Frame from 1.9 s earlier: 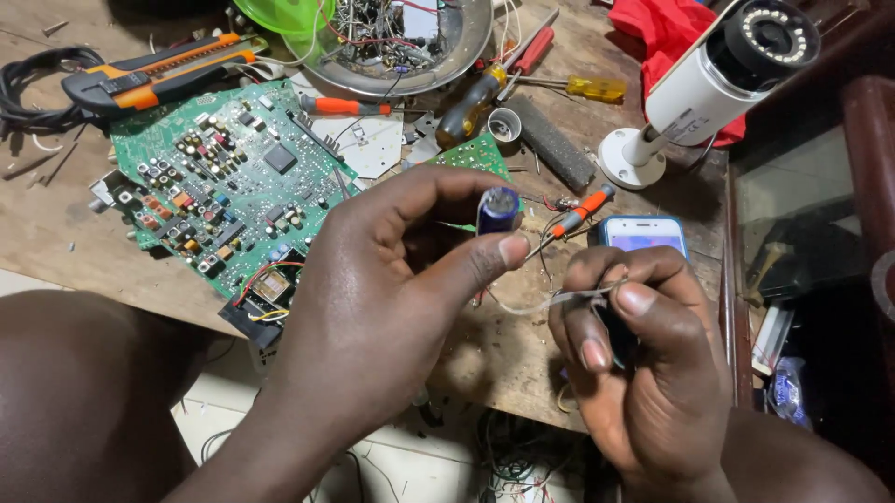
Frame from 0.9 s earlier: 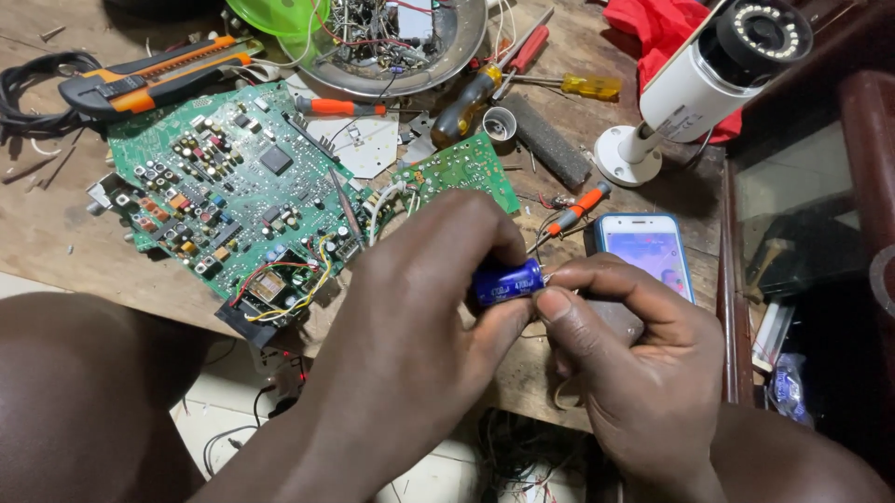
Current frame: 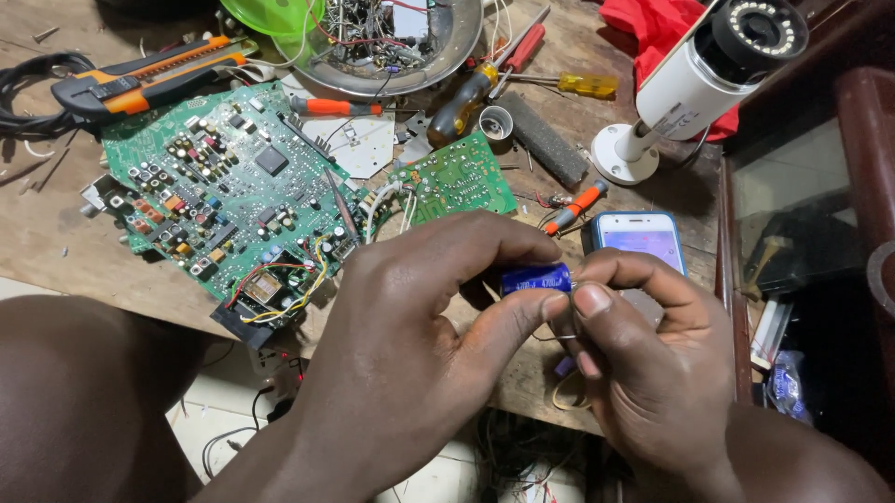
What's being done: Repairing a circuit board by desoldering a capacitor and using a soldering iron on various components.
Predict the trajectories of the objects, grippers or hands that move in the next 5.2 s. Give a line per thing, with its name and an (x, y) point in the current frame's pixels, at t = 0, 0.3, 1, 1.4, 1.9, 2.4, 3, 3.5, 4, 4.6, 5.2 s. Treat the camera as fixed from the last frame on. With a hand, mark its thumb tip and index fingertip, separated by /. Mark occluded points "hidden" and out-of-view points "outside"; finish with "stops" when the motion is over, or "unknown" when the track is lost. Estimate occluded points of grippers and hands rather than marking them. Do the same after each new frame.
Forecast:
blue cylindrical capacitor: (534, 281) (532, 277) (527, 285) (524, 288) (520, 285) (506, 262) (527, 256) (505, 241) (479, 201) (466, 204) (488, 229)
folded piece of brown sandpaper: (639, 307) (640, 305) hidden hidden (625, 301) (612, 310) (645, 298) (643, 297) (615, 280) (664, 258) (625, 257)
short white wire: (558, 338) (559, 336) (554, 349) (548, 354) (552, 360) (537, 358) (577, 333) (565, 323) (584, 238) hidden hidden
left hand: (545, 308)/(548, 271) (539, 302)/(557, 261) (542, 309)/(569, 279) (532, 308)/(562, 287) (547, 308)/(572, 277) (535, 291)/(551, 242) (528, 272)/(547, 240) (487, 237)/(512, 219) (478, 229)/(481, 183) (473, 232)/(472, 164) (463, 210)/(486, 180)
right hand: (592, 300)/(585, 278) (594, 297)/(587, 275) (592, 298)/(573, 287) (584, 299)/(578, 297) (591, 291)/(581, 284) (559, 309)/(552, 286) (605, 294)/(602, 269) (599, 286)/(594, 265) (634, 225)/(627, 214) (640, 225)/(638, 202) (610, 263)/(600, 208)

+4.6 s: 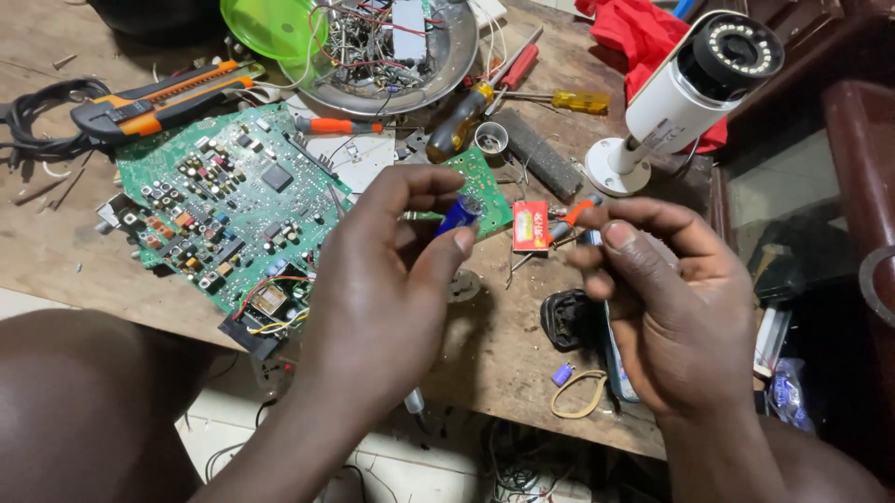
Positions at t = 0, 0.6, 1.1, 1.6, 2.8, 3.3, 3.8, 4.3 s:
blue cylindrical capacitor: (459, 218) (482, 240) (450, 255) stops
soldering iron with grey handle: (414, 401) (414, 401) (414, 401) (372, 348) outside (400, 478) (408, 477) (411, 483)
folded piece of brown sandpaper: (646, 265) (609, 266) (506, 348) (476, 408) (453, 387) (438, 399) (428, 387) (427, 392)
left hand: (461, 248)/(458, 184) (453, 226)/(474, 197) (356, 317)/(340, 320) (417, 392)/(359, 408) outside outside/(416, 485) outside/(423, 489) outside/(425, 491)
right hand: (622, 235)/(620, 213) (594, 272)/(584, 220) (475, 358)/(494, 331) (464, 423)/(471, 399) (451, 407)/(449, 364) (434, 409)/(430, 375) (422, 422)/(417, 363) (418, 419)/(418, 395)

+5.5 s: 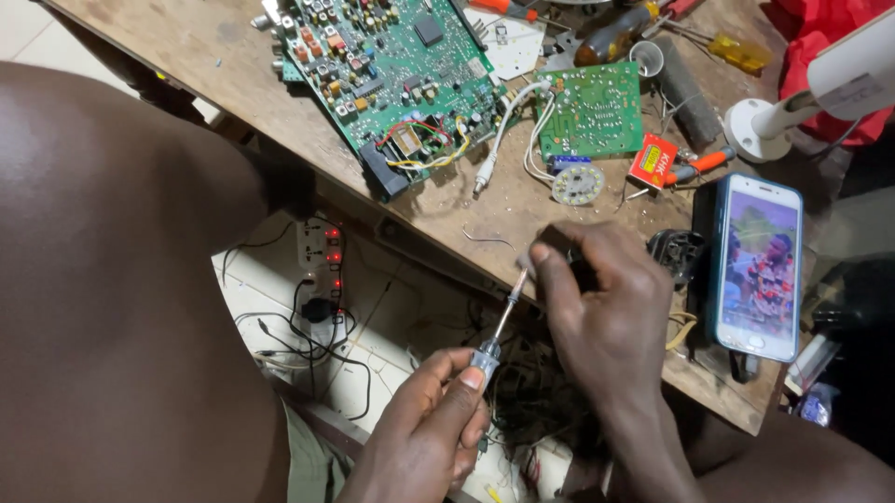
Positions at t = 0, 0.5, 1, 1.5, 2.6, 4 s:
folded piece of brown sandpaper: (551, 257) (566, 239) (569, 252) (541, 270) (539, 262) (556, 252)
left hand: (471, 378)/(493, 369) (470, 380)/(492, 368) (468, 377)/(496, 365) (466, 366)/(500, 371) (471, 370)/(502, 371) (492, 382)/(501, 378)
right hand: (540, 255)/(545, 241) (554, 252)/(560, 234) (553, 270)/(556, 252) (527, 298)/(533, 273) (527, 278)/(530, 273) (547, 265)/(556, 245)

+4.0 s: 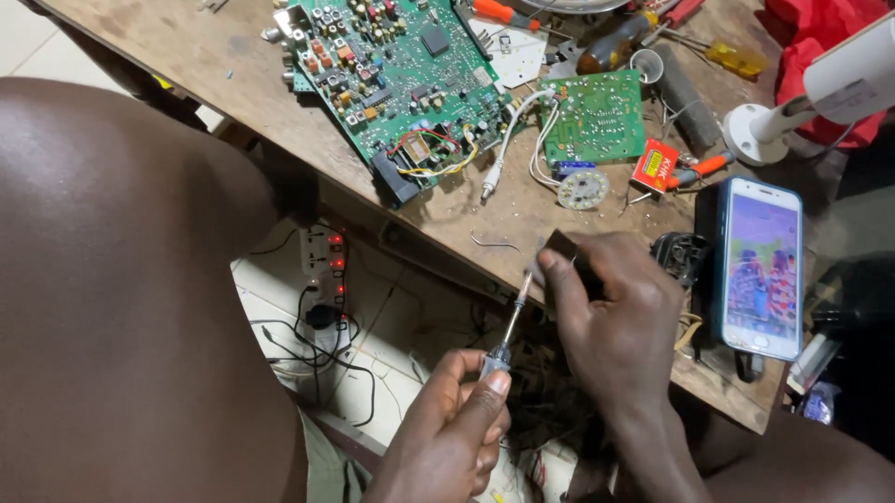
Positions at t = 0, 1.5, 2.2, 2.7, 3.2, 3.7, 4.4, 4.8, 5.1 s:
folded piece of brown sandpaper: (559, 250) (551, 273) (566, 251) (566, 259) (581, 245) (550, 264) (576, 248) (562, 267) (552, 274)
right hand: (551, 263)/(559, 243) (543, 295)/(552, 284) (557, 265)/(567, 251) (550, 275)/(552, 274) (568, 255)/(586, 257) (542, 276)/(549, 273) (564, 258)/(579, 254) (546, 285)/(552, 277) (540, 295)/(538, 280)

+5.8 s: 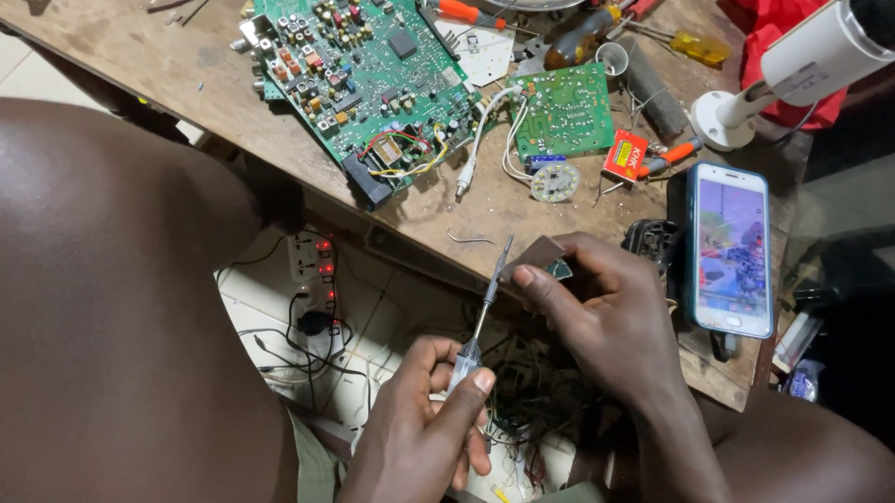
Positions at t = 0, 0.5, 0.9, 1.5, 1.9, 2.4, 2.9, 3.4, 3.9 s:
folded piece of brown sandpaper: (538, 257) (510, 269) (532, 242) (523, 254) (533, 240) (521, 252) (507, 269) (509, 271) (516, 264)
left hand: (479, 381)/(471, 361) (474, 378)/(485, 367) (475, 374)/(488, 371) (479, 381)/(483, 373) (479, 382)/(475, 363) (480, 383)/(486, 380) (472, 382)/(477, 380) (475, 382)/(472, 377) (478, 379)/(478, 381)
right hand: (526, 281)/(524, 272) (504, 286)/(508, 276) (517, 260)/(521, 251) (512, 266)/(524, 259) (521, 250)/(536, 251) (512, 267)/(522, 257) (498, 287)/(510, 272) (503, 292)/(510, 274) (510, 282)/(518, 263)

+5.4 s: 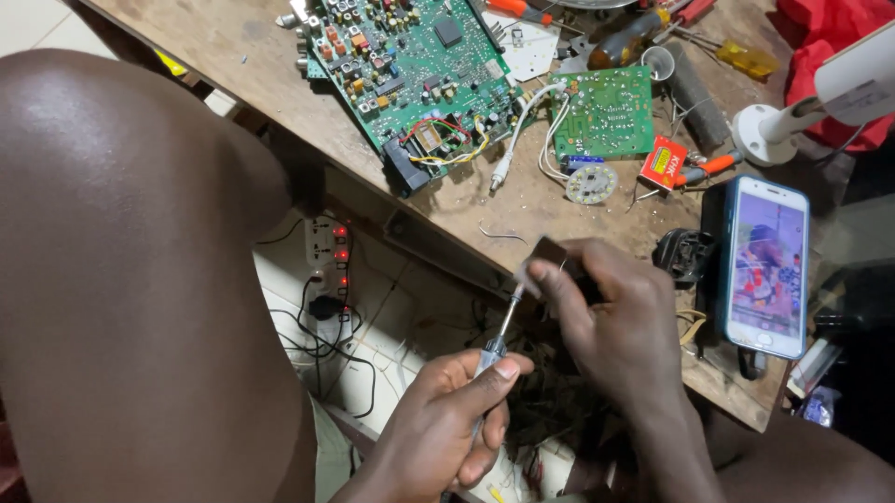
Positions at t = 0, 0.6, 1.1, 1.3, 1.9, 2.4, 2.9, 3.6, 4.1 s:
soldering iron with grey handle: (491, 356) (488, 356) (476, 340) (476, 341) (488, 349) stops
folded piece of brown sandpaper: (547, 256) (548, 254) (598, 243) (577, 283) (602, 260) (548, 273) (546, 275) (543, 277) (563, 259)
left hand: (501, 367)/(528, 372) (503, 365)/(520, 375) (478, 348)/(515, 362) (478, 346)/(513, 363) (487, 354)/(521, 371) (497, 371)/(514, 386) (496, 368)/(514, 377) (483, 357)/(507, 394) (480, 354)/(508, 392)
right hand: (541, 275)/(553, 265) (545, 272)/(554, 263) (581, 258)/(574, 246) (560, 301)/(548, 255) (591, 279)/(588, 273) (543, 298)/(539, 289) (539, 298)/(548, 285) (534, 298)/(534, 290) (567, 268)/(573, 256)

